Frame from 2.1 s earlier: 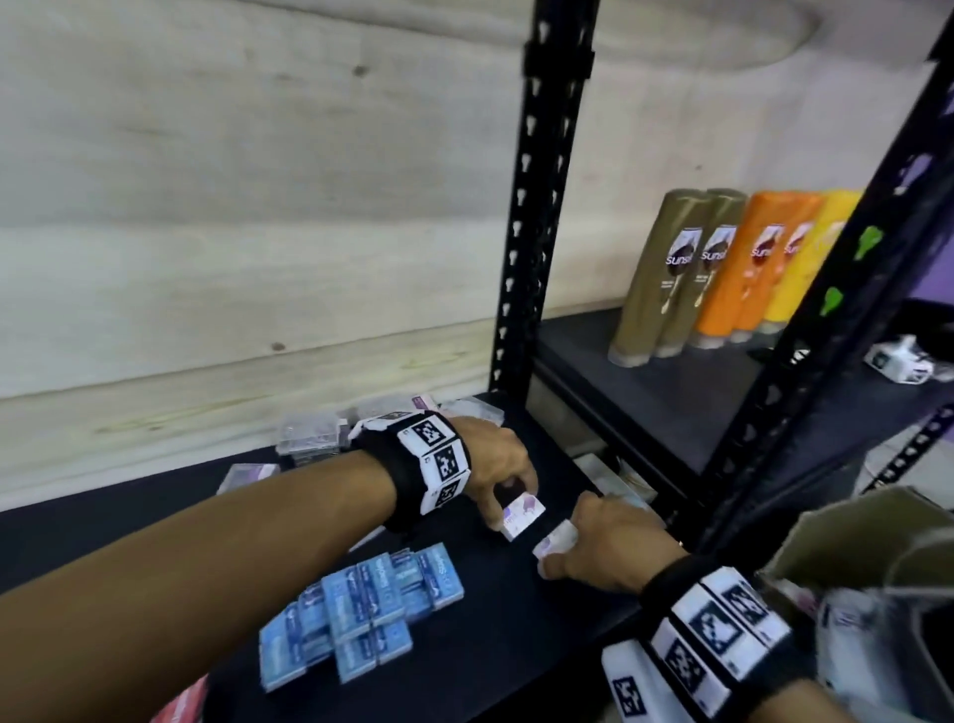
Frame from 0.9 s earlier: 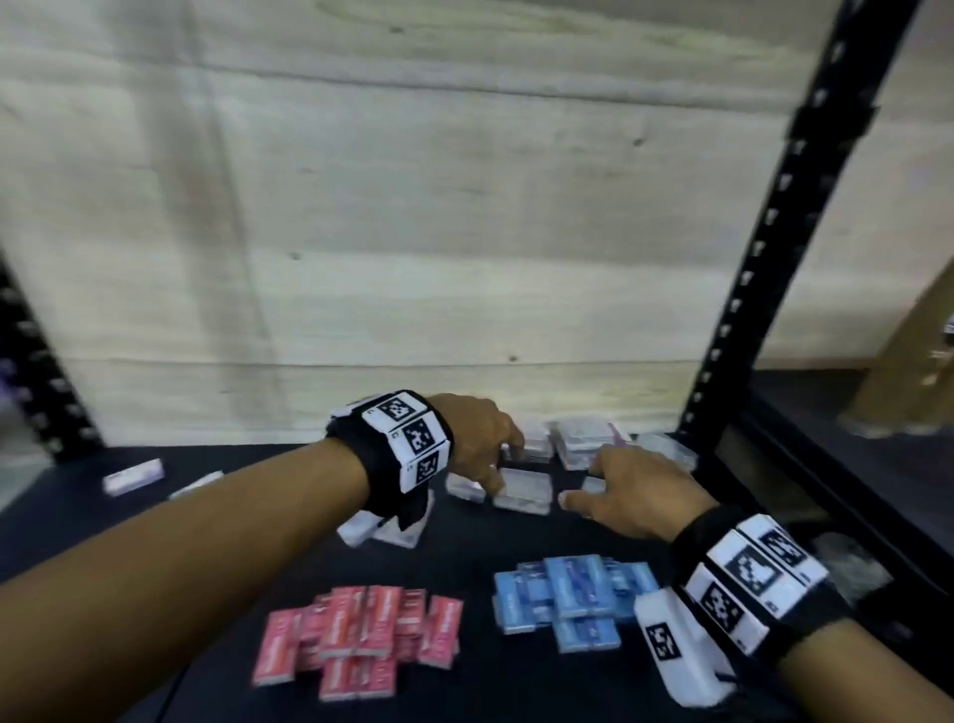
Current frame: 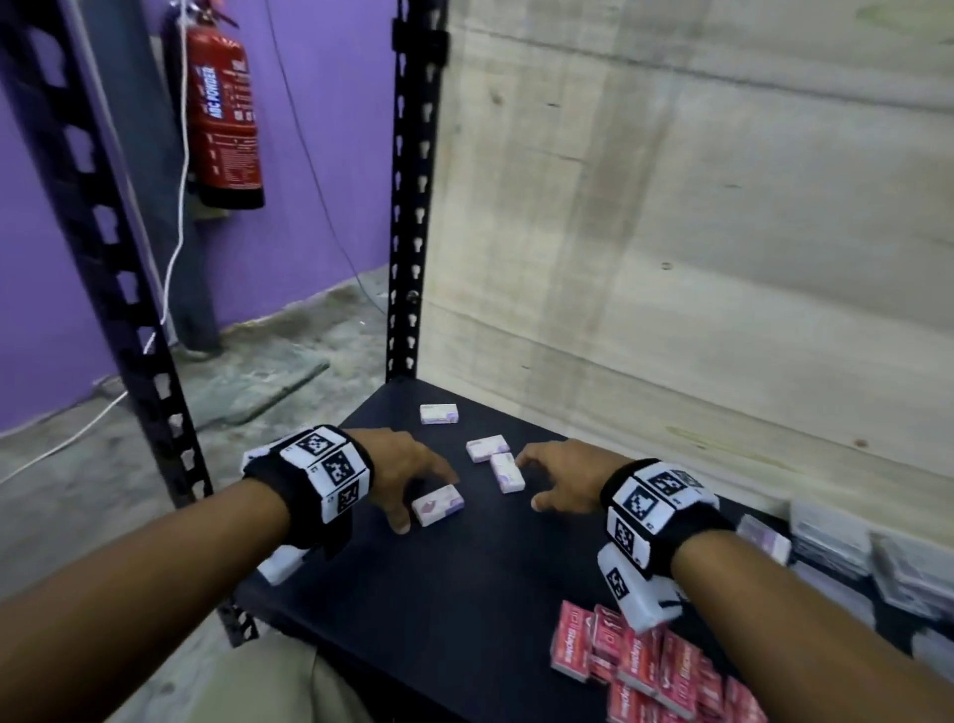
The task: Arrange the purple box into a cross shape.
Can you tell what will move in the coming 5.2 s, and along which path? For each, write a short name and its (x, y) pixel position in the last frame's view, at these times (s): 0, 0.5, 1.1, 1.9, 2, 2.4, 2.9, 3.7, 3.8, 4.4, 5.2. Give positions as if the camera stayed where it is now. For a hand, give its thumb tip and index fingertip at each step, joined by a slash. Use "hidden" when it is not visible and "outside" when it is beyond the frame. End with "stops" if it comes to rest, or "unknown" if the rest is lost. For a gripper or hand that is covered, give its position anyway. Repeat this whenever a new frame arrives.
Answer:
small white and purple box: (437, 504) (437, 505) (565, 517) outside outside outside outside hidden hidden hidden hidden
small white and purple box: (507, 473) (508, 474) (679, 533) outside outside outside outside hidden hidden hidden hidden
small white and purple box: (438, 413) (438, 413) (438, 413) (438, 413) (438, 413) (438, 413) (438, 413) (438, 413) (438, 413) (441, 412) (451, 430)
small white and purple box: (487, 447) (487, 447) (487, 447) (487, 447) (487, 447) (487, 447) (487, 447) (487, 447) (487, 447) (485, 444) (493, 470)
left hand: (405, 530)/(456, 479) (414, 520)/(461, 484) (562, 550)/(566, 505) outside outside outside outside (695, 548)/(657, 501) (637, 521)/(602, 474) (418, 419)/(440, 389) (435, 449)/(464, 411)
right hand: (532, 504)/(519, 462) (521, 495)/(498, 452) (684, 569)/(658, 513) outside outside outside outside (754, 572)/(736, 523) (692, 544)/(679, 501) (516, 465)/(498, 439) (498, 494)/(486, 453)

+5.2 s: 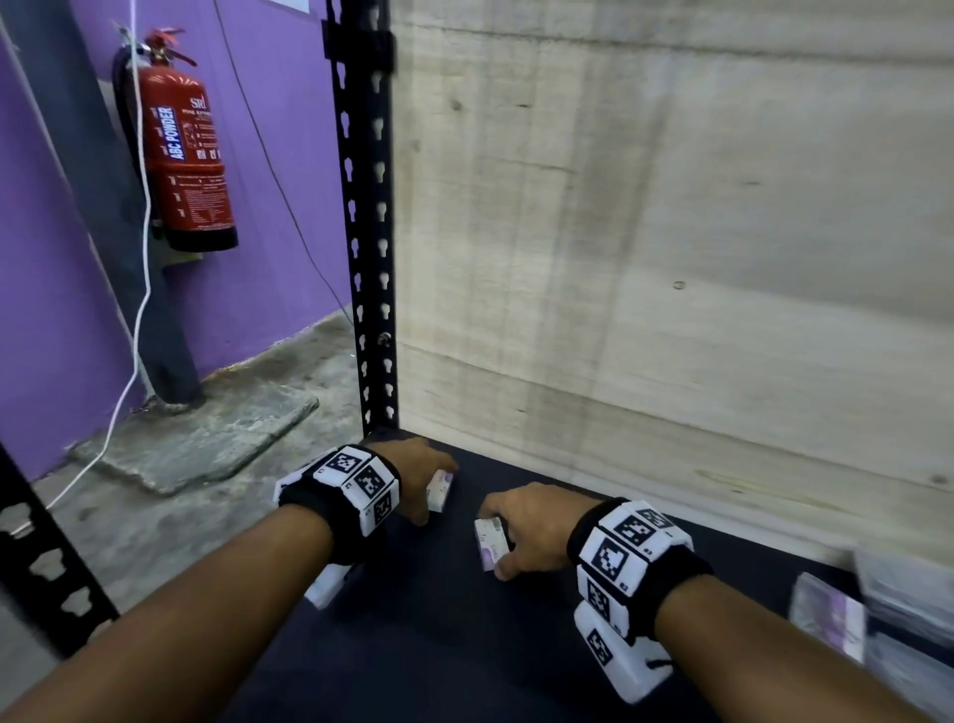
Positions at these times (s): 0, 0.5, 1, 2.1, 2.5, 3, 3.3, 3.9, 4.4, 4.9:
small white and purple box: (440, 490) (585, 545) outside outside outside hidden hidden hidden hidden hidden
small white and purple box: (490, 543) (655, 592) outside outside outside hidden hidden hidden hidden hidden
clear plastic box with purple label: (735, 652) (735, 652) (735, 652) (735, 652) (735, 652) (735, 652) (735, 652) (749, 658) (769, 662) (728, 618)
clear plastic box with purple label: (912, 669) (912, 669) (912, 669) (912, 669) (912, 669) (912, 669) (912, 669) (902, 684) (916, 705) (921, 708)
left hand: (422, 519)/(454, 465) (571, 571)/(593, 523) outside outside outside outside (789, 679)/(774, 596) (762, 721)/(752, 621) (814, 670)/(816, 642) (715, 571)/(746, 590)
right hand: (499, 575)/(481, 520) (672, 648)/(662, 585) outside outside outside outside outside outside/(935, 675) outside/(927, 686) outside/(928, 677)

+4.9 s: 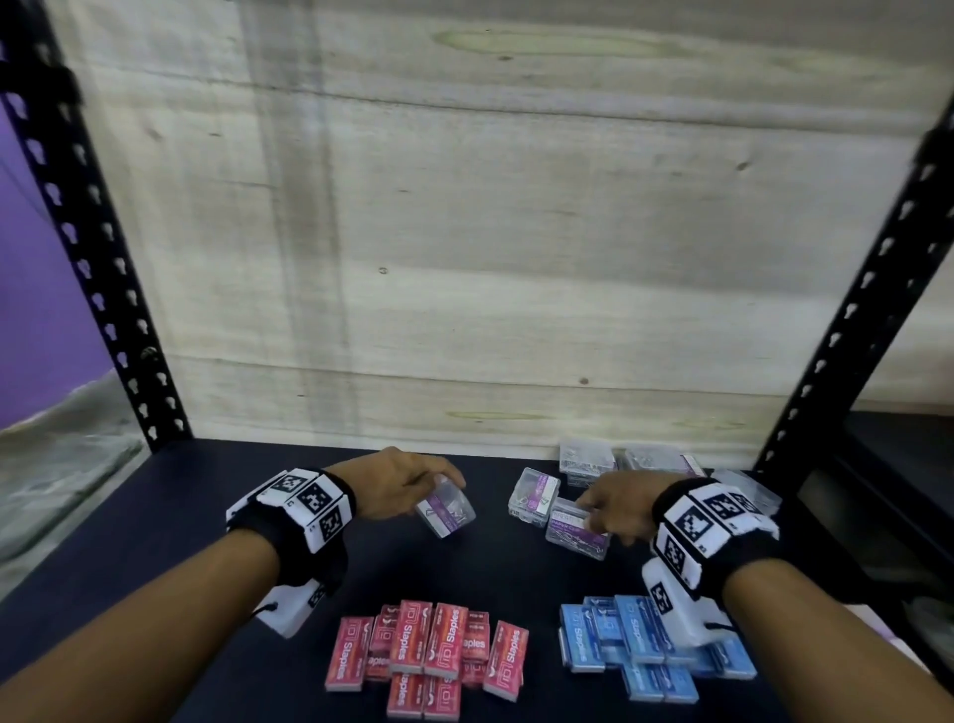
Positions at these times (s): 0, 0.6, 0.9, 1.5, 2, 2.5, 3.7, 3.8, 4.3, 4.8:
clear plastic box with purple label: (446, 507) (396, 484) (294, 478) (257, 442) (258, 438) hidden (249, 436) stops
clear plastic box with purple label: (577, 529) (572, 536) (433, 492) (311, 446) (302, 443) stops
clear plastic box with purple label: (534, 495) (534, 495) (534, 495) (534, 495) (534, 495) hidden (531, 493) (522, 491) (456, 499) (314, 510)
clear plastic box with purple label: (653, 461) hidden hidden hidden hidden hidden (642, 473) (643, 471) (611, 466) (446, 499)
left hand: (436, 477)/(463, 485) (393, 488)/(398, 448) (301, 470)/(313, 453) (247, 437)/(274, 417) (248, 436)/(266, 419) (291, 431)/(301, 408) (538, 526)/(538, 472) (524, 527)/(529, 476) (449, 510)/(456, 479) (303, 523)/(303, 493)
right hand: (584, 523)/(578, 508) (582, 529)/(565, 520) (438, 483)/(438, 484) (314, 433)/(326, 432) (305, 431)/(314, 419) (347, 425)/(358, 412) (652, 490)/(636, 447) (647, 491)/(639, 450) (600, 471)/(611, 465) (453, 515)/(449, 486)

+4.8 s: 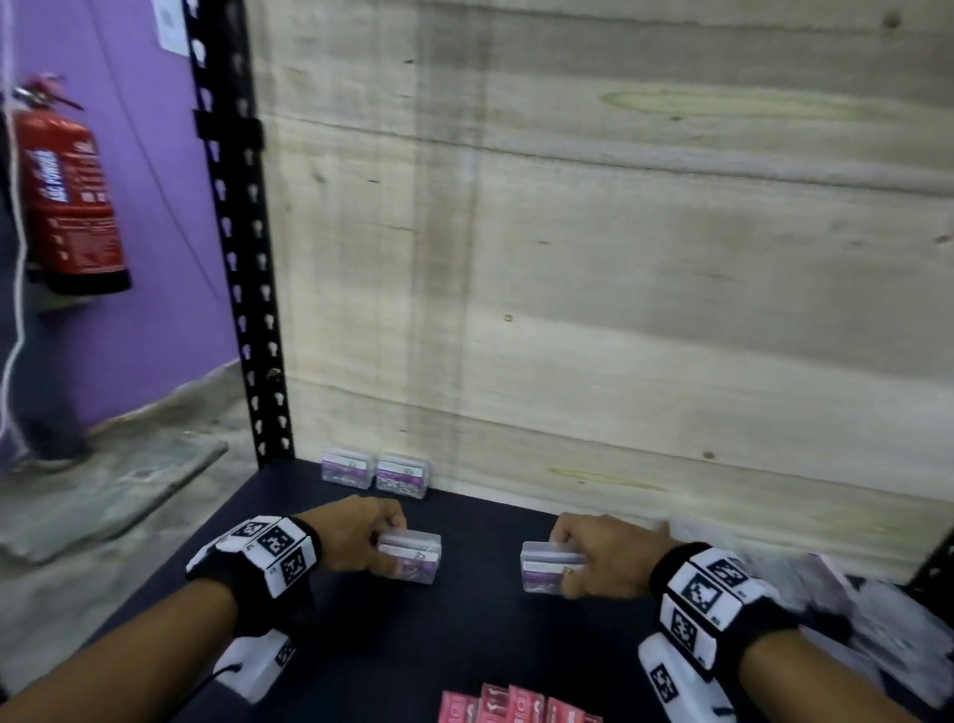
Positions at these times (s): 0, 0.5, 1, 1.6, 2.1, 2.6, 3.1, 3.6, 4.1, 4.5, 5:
clear plastic box with purple label: (408, 555) (325, 510) (324, 503) (335, 489) (336, 487) (341, 481) stops
clear plastic box with purple label: (550, 568) (409, 517) (405, 514) (394, 500) stops
clear plastic box with purple label: (700, 540) (700, 540) (700, 540) (700, 540) (700, 540) (700, 540) (704, 544) (708, 549) (718, 550) (645, 527) (471, 526)
clear plastic box with purple label: hidden hidden hidden hidden hidden hidden hidden (891, 618) (878, 592) (834, 575) (623, 551)
left hand: (401, 569)/(401, 536) (317, 521)/(316, 494) (305, 510)/(311, 486) (322, 487)/(327, 466) (324, 484)/(328, 463) (297, 489)/(302, 462) (529, 513)/(525, 494) (697, 572)/(719, 528) (699, 547)/(709, 525) (651, 522)/(652, 497) (466, 515)/(481, 497)
right hand: (559, 589)/(554, 553) (408, 526)/(417, 501) (405, 516)/(427, 480) (403, 504)/(413, 484) (400, 501)/(411, 478) (404, 516)/(423, 479) (642, 542)/(644, 528) (901, 655)/(878, 584) (863, 617)/(879, 575) (816, 570)/(838, 571) (627, 558)/(626, 531)

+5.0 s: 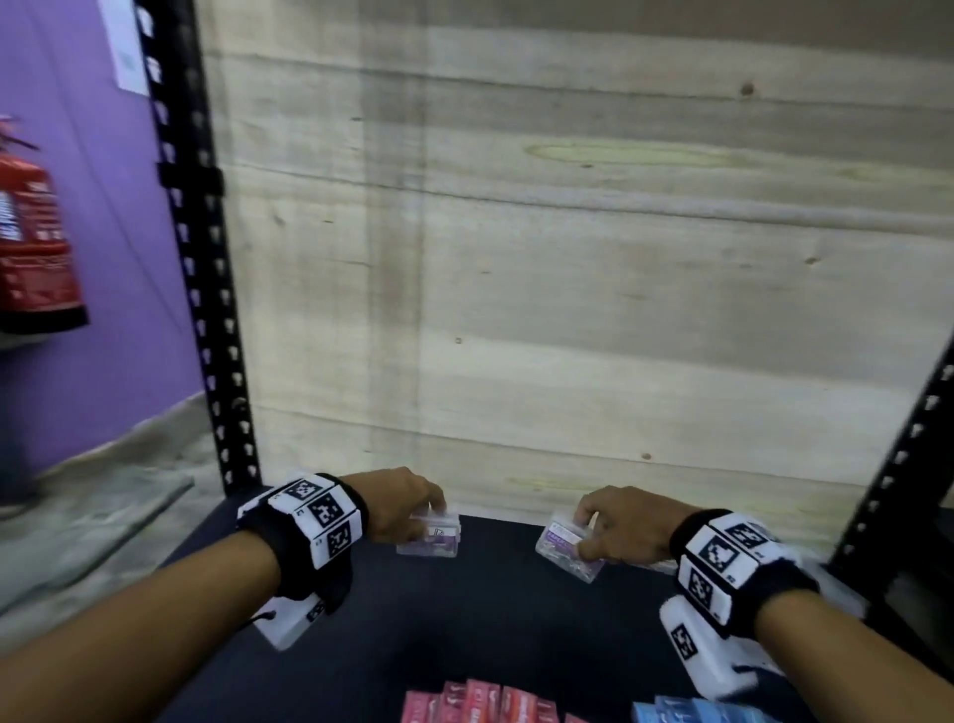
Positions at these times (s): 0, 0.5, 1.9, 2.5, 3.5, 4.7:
clear plastic box with purple label: (432, 535) (297, 547) hidden (292, 531) stops
clear plastic box with purple label: (569, 547) (394, 555) (344, 539) stops
clear plastic box with purple label: (657, 554) (657, 554) (657, 554) (657, 554) (659, 584) (471, 589)
clear plastic box with purple label: (755, 636) (755, 636) (755, 636) (755, 636) (750, 642) (617, 588)
left hand: (426, 524)/(441, 508) (287, 541)/(307, 517) (402, 519)/(412, 503) (624, 567)/(621, 541) (650, 591)/(654, 556) (452, 586)/(468, 563)
right hand: (573, 553)/(574, 530) (396, 556)/(403, 542) (482, 530)/(487, 507) (742, 607)/(738, 579) (773, 673)/(751, 630) (602, 580)/(592, 563)

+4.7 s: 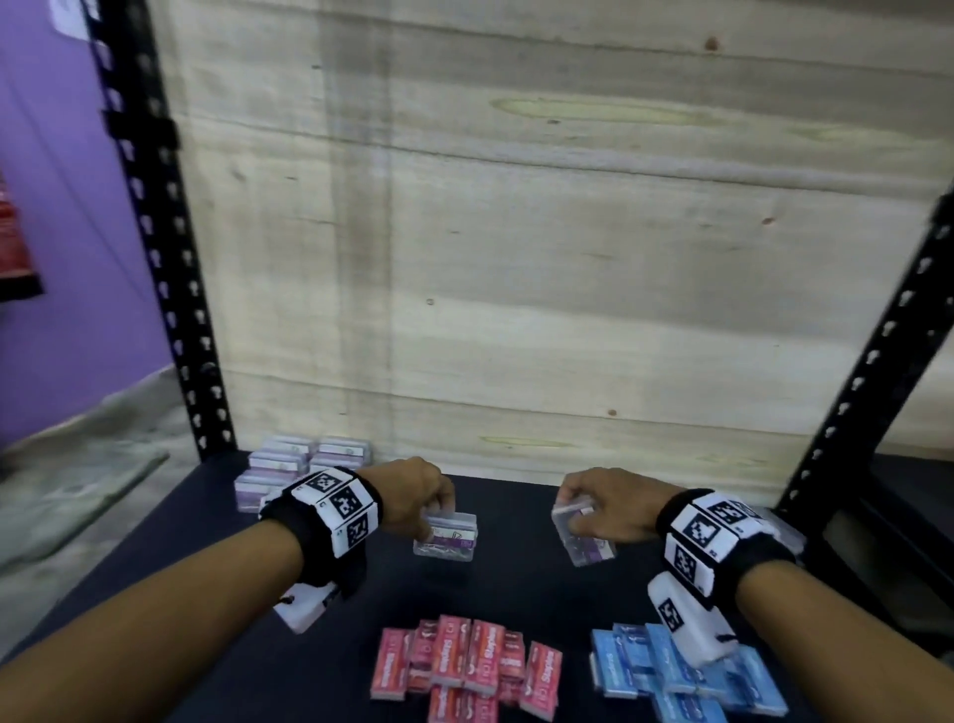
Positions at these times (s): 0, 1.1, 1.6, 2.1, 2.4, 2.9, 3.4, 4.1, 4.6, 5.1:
clear plastic box with purple label: (446, 537) (250, 529) (248, 517) stops
clear plastic box with purple label: (583, 532) (311, 531) (320, 521) stops
clear plastic box with purple label: (671, 512) (671, 512) (671, 512) (671, 512) (671, 512) (671, 512) (663, 533) (593, 539) (560, 540) (472, 524)
clear plastic box with purple label: (707, 510) (707, 510) (707, 510) (709, 510) (709, 511) (711, 511) (704, 511) (671, 529) (658, 555) (559, 535)
left hand: (428, 535)/(444, 514) (227, 525)/(254, 504) (258, 502)/(274, 476) (465, 510)/(467, 489) (592, 527)/(586, 504) (648, 523)/(688, 493) (651, 534)/(679, 504) (607, 542)/(592, 534) (559, 538)/(559, 523) (469, 519)/(473, 504)
right hand: (569, 525)/(560, 511) (310, 525)/(315, 507) (316, 510)/(324, 482) (565, 514)/(566, 493) (707, 523)/(708, 502) (733, 514)/(753, 517) (699, 512)/(739, 514) (685, 532)/(679, 512) (674, 558)/(659, 540) (568, 537)/(558, 522)

